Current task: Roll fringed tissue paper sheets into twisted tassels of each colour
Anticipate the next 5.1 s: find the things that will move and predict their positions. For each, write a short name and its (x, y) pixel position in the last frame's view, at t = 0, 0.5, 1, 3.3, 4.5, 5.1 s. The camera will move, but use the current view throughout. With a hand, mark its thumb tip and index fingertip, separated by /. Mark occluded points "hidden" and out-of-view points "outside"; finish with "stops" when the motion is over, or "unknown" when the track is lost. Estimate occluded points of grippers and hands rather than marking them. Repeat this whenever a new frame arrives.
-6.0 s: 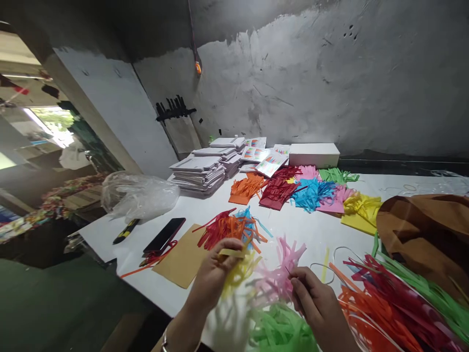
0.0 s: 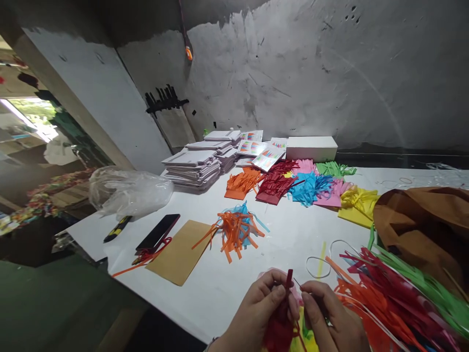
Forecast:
blue paper tassel: (243, 217) (243, 217) (243, 217) (284, 318) (286, 327) (284, 330)
thin metal needle: hidden hidden hidden (299, 280) (300, 292) hidden
left hand: (289, 286)/(292, 289) (284, 286)/(290, 299) (290, 295)/(292, 298) (293, 276)/(288, 276) (295, 279)/(294, 285) (301, 292)/(294, 299)

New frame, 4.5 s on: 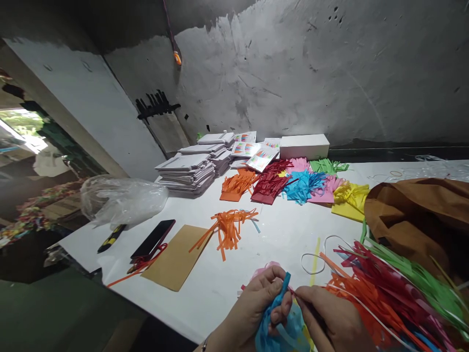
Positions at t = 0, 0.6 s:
left hand: (285, 277)/(285, 283) (290, 289)/(285, 297)
right hand: (298, 305)/(290, 305) (294, 300)/(287, 289)

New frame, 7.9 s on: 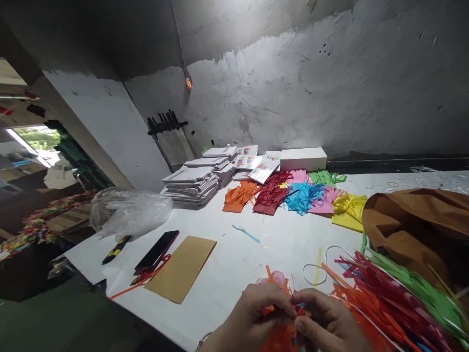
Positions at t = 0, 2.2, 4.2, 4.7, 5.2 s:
orange paper tassel: (280, 328) (245, 217) stops
white string: (325, 261) (360, 282) (304, 267) (298, 263) (294, 264)
thin metal needle: (293, 284) hidden (346, 265) (336, 258) (336, 258)
left hand: (296, 319)/(295, 326) (337, 296)/(350, 271) (162, 238)/(173, 245) (224, 267)/(230, 271) (263, 239)/(260, 242)
right hand: (296, 317)/(285, 311) outside (357, 267)/(353, 273) (314, 290)/(306, 295) unknown

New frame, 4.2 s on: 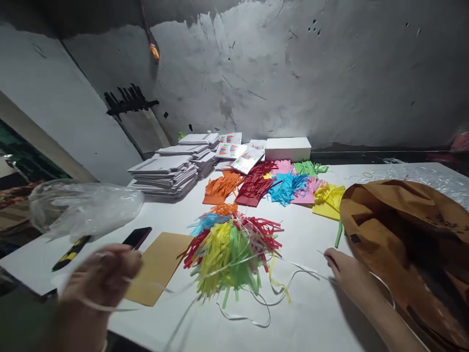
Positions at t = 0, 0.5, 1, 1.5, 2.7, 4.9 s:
yellow paper tassel: (216, 252) (216, 252) (216, 252) (206, 263) (288, 304) (288, 304)
blue paper tassel: (206, 223) (206, 223) (206, 223) (206, 223) (206, 223) (212, 295)
white string: (282, 262) (277, 256) (274, 256) (279, 259) (279, 262) (322, 289)
thin metal needle: (322, 254) (313, 248) (313, 248) (313, 248) (313, 248) hidden
left hand: (110, 247)/(131, 252) (197, 268)/(205, 270) (243, 233)/(240, 236) (218, 235)/(221, 234) (194, 250)/(201, 254) (209, 293)/(207, 279)
right hand: (332, 256)/(328, 261) (292, 279)/(284, 285) unknown

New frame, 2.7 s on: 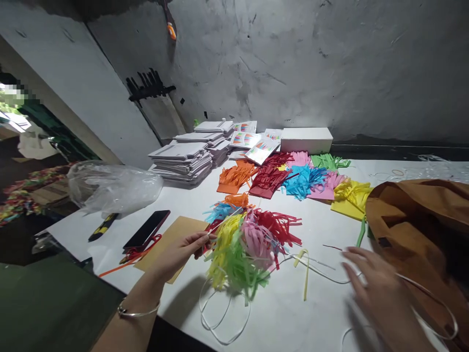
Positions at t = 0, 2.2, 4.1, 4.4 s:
blue paper tassel: (221, 212) (227, 284) (231, 287) (223, 290)
white string: (297, 258) (343, 291) hidden hidden
left hand: (211, 238)/(217, 241) (225, 281)/(223, 266) (232, 282)/(233, 284) (220, 273)/(222, 277)
right hand: (346, 265)/(340, 258) (337, 298)/(336, 285) unknown

